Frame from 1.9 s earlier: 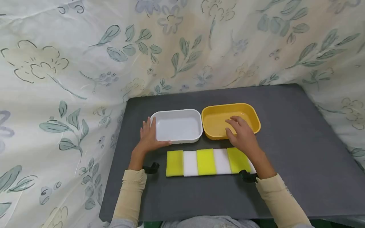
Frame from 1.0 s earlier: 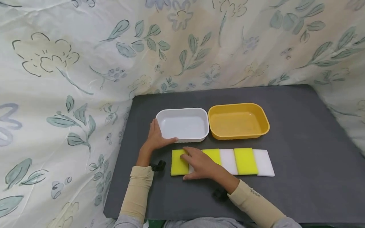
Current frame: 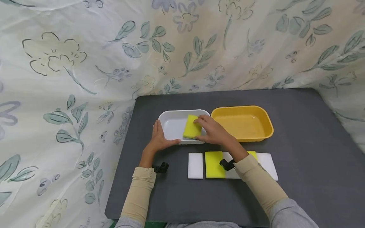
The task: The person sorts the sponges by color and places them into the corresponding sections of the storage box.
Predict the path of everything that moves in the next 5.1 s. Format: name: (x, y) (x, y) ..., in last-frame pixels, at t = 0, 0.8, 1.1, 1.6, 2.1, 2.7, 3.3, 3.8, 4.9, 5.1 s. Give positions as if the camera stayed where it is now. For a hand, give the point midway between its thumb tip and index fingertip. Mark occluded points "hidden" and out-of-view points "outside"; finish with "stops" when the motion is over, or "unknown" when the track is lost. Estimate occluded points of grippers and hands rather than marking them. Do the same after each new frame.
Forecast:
yellow sponge: (193, 127) (182, 131) (176, 131) (169, 131) stops
yellow sponge: (214, 165) (214, 165) (214, 165) (214, 165) (214, 165) (214, 165) (214, 165) (212, 165) (207, 131) (203, 128)
right hand: (196, 132) (185, 136) (179, 137) (173, 134) (174, 132) (186, 148) (212, 169) (213, 169) (210, 138) (205, 134)

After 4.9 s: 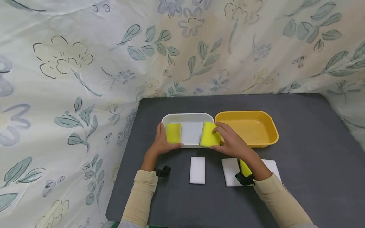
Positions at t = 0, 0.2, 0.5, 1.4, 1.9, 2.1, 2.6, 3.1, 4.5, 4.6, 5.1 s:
yellow sponge: (210, 135) (206, 132) (201, 132) (193, 134) (186, 133) stops
yellow sponge: (247, 170) (247, 170) (247, 170) (247, 170) (247, 170) (247, 170) (247, 170) (251, 170) (217, 138) (210, 135) (202, 132)
right hand: (214, 142) (209, 138) (203, 137) (194, 139) (188, 138) (190, 138) (223, 160) (247, 184) (215, 144) (209, 141) (201, 137)

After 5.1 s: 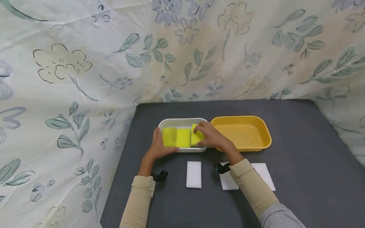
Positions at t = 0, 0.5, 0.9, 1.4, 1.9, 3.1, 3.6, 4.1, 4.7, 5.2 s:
white sponge: (194, 175) (194, 175) (194, 175) (194, 175) (194, 175) (194, 175) (195, 175) (209, 170) (224, 150) (222, 140)
left hand: (169, 138) (169, 138) (168, 138) (169, 138) (169, 138) (182, 143) (201, 178) (215, 173) (230, 153) (228, 144)
right hand: (197, 140) (197, 141) (197, 142) (196, 142) (233, 139) (258, 148) stops

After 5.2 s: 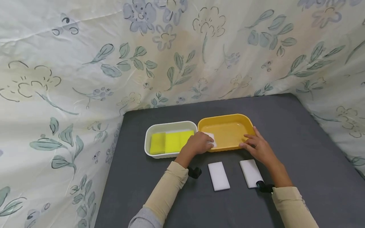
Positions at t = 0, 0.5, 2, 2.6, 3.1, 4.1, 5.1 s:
white sponge: (219, 176) (219, 176) (219, 176) (221, 177) (228, 171) (230, 147) (229, 142)
left hand: (214, 144) (216, 143) (226, 168) (226, 179) (232, 171) (234, 146) (231, 142)

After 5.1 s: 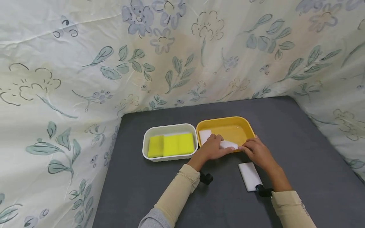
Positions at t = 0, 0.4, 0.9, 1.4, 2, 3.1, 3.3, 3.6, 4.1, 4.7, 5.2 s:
white sponge: (228, 145) (229, 146) (229, 149) (227, 145) (221, 142) stops
white sponge: (250, 177) (250, 177) (250, 177) (250, 177) (250, 177) (250, 177) (250, 177) (250, 177) (250, 177) (243, 168) (237, 159)
left hand: (230, 145) (233, 146) (234, 147) (232, 145) (227, 145) (234, 150) (244, 167) (256, 188) (254, 187) (245, 175) (238, 161)

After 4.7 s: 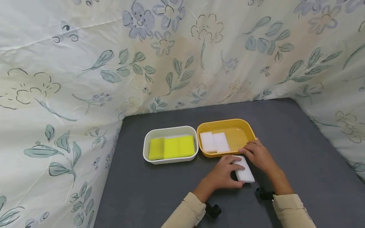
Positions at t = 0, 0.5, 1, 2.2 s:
white sponge: (244, 169) (238, 160) (232, 148) (238, 139)
left hand: (246, 177) (238, 163) (233, 150) (237, 144)

